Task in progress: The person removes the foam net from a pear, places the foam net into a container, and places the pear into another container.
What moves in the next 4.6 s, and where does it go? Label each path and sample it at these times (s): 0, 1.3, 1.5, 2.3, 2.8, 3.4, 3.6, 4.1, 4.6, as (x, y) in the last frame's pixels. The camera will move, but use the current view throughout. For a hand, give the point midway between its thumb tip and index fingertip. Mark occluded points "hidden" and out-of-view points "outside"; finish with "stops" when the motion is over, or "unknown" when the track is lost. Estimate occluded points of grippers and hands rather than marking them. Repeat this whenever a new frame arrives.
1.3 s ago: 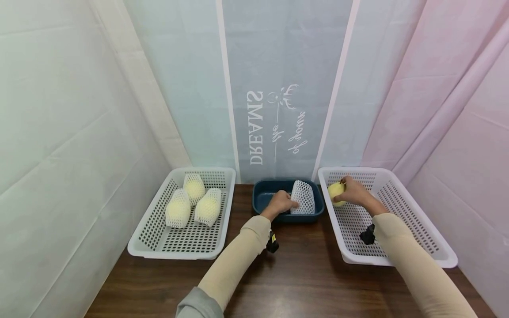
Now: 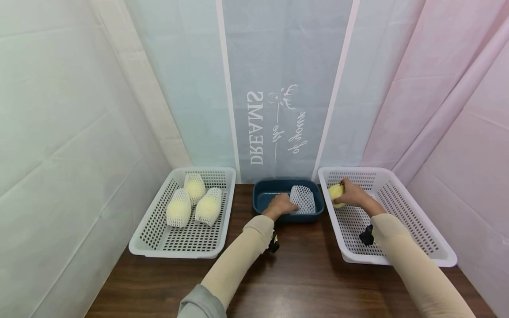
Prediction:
left hand: (299, 208) (291, 203) (288, 203) (291, 203) (293, 201) (289, 202) (287, 203) (281, 203) (273, 200)
right hand: (342, 194) (347, 187) (349, 185) (345, 183) (338, 186) (327, 190) (322, 192) (310, 197) (298, 200)

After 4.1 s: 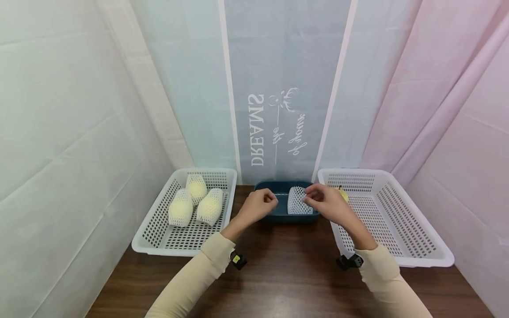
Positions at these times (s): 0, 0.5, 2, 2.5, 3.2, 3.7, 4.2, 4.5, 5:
left hand: (281, 203) (273, 200) (251, 192) (240, 189) (231, 185) (225, 186) (222, 187) (219, 189) (218, 193)
right hand: (309, 197) (297, 201) (265, 210) (258, 212) (250, 211) (243, 211) (238, 210) stops

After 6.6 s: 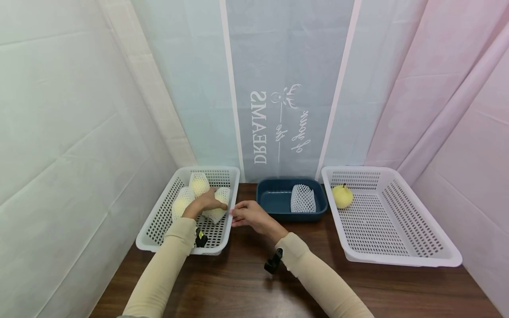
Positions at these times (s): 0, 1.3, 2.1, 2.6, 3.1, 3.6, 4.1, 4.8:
yellow pear: (216, 208) (218, 205) (219, 197) (219, 194) (221, 192) (223, 192) (225, 190) (231, 191)
white foam net: (217, 205) (219, 203) (220, 197) (220, 195) (222, 193) (223, 193) (226, 192) (232, 193)
left hand: (224, 199) (224, 200) (222, 192) (221, 188) (224, 187) (224, 186) (228, 186) (237, 189)
right hand: (233, 214) (233, 214) (233, 214) (233, 213) (233, 213) (235, 210) (238, 199) (245, 196)

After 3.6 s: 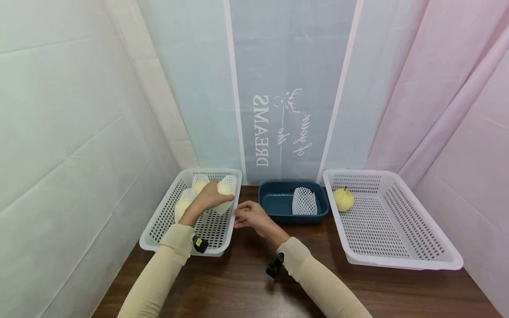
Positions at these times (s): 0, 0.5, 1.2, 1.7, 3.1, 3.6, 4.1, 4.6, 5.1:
yellow pear: (225, 193) (228, 192) (233, 193) (238, 195) (255, 201) (261, 206) (267, 211) (273, 214) (277, 218)
white foam net: (226, 194) (228, 193) (234, 195) (239, 196) (256, 201) (262, 205) (268, 210) (273, 213) (277, 217)
left hand: (227, 188) (230, 188) (239, 191) (245, 191) (259, 196) (266, 201) (271, 207) (278, 213) (282, 217)
right hand: (237, 211) (240, 201) (247, 198) (251, 200) (270, 203) (276, 207) (283, 211) (288, 215) (292, 220)

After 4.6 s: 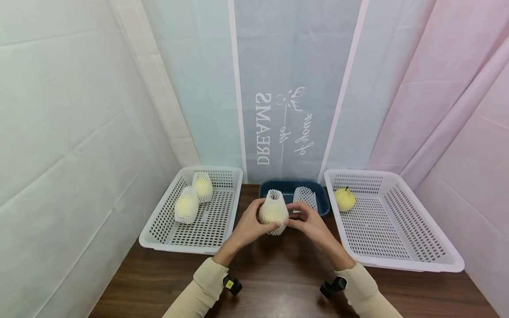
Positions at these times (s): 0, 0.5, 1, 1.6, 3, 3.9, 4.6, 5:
yellow pear: (274, 214) (277, 217) (279, 223) (279, 228) (280, 236) stops
white foam net: (274, 213) (277, 217) (279, 222) (279, 228) (280, 237) stops
left hand: (279, 212) (283, 216) (285, 222) (284, 228) (284, 237) stops
right hand: (289, 214) (293, 220) (295, 224) (295, 231) (295, 238) (287, 220) (274, 221) (278, 224)

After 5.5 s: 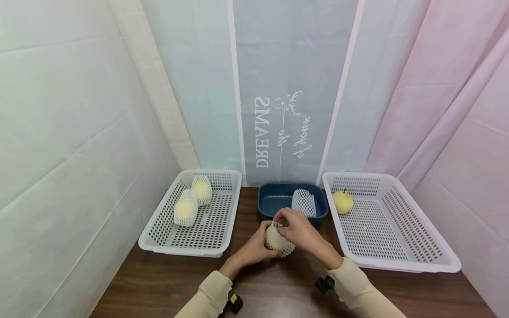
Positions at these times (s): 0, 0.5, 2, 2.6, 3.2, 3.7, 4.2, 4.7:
yellow pear: (280, 238) (280, 239) (278, 238) (279, 237) (280, 236) (280, 233) (280, 230) (281, 227)

